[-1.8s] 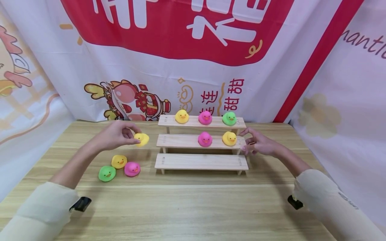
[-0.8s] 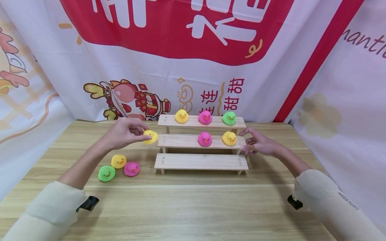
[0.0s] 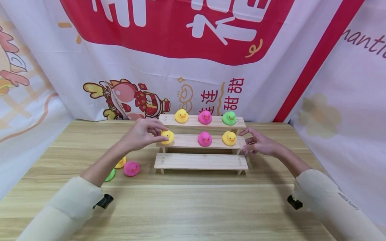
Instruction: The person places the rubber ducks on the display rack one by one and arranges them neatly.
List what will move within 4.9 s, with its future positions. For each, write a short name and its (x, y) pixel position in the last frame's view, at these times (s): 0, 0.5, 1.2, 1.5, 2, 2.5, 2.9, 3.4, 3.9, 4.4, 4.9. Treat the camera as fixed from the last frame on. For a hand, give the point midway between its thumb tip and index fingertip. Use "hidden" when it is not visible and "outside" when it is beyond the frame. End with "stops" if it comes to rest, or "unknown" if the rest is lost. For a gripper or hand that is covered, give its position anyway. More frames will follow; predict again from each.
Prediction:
yellow rubber duck: (167, 137) (176, 137) (181, 138) stops
left hand: (165, 136) (175, 136) (180, 137) (181, 138) (181, 137) (169, 133) (151, 134) (130, 146) (120, 157) (119, 159) (122, 154)

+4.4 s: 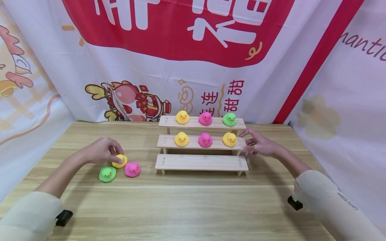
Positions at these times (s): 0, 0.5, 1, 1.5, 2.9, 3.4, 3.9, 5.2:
yellow rubber duck: (120, 161) (123, 156) (130, 150) (138, 150) (157, 157) (166, 159) (173, 157) (199, 160)
left hand: (120, 160) (123, 155) (130, 150) (137, 151) (155, 157) (162, 158) (169, 159) (199, 163)

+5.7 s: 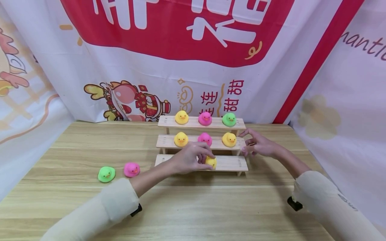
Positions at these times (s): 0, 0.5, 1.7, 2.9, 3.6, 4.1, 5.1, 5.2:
yellow rubber duck: (210, 162) (220, 163) (231, 162) stops
left hand: (211, 164) (221, 165) (234, 162) (227, 159) (198, 164) (175, 167) (140, 164) (139, 165)

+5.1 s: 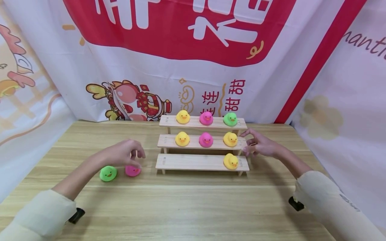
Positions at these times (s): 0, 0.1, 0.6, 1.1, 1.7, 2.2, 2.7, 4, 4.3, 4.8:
pink rubber duck: (133, 170) (133, 170) (133, 169) (133, 168) (139, 158) (143, 153) (144, 151) (153, 156) (157, 157) (165, 158)
left hand: (141, 163) (140, 164) (137, 169) (137, 168) (141, 160) (141, 155) (142, 152) (151, 156) (154, 157) (162, 158)

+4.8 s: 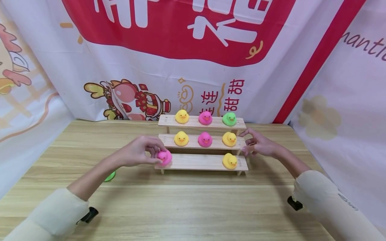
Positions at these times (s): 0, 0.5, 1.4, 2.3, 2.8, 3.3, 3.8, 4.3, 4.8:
pink rubber duck: (164, 158) (172, 159) (187, 160) (202, 161) stops
left hand: (161, 157) (169, 159) (184, 161) (201, 162) (205, 162) (205, 162) (205, 162) (201, 160) (185, 163)

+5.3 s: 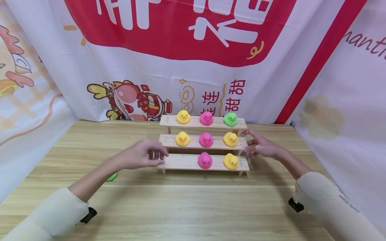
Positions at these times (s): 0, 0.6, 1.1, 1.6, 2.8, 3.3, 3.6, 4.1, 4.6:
green rubber duck: (112, 177) (112, 177) (112, 177) (109, 172) (117, 166) (124, 161) (129, 161) (136, 158) (146, 157)
left hand: (163, 159) (134, 159) (117, 164) (111, 169) (116, 165) (124, 162) (129, 161) (135, 158) (145, 157)

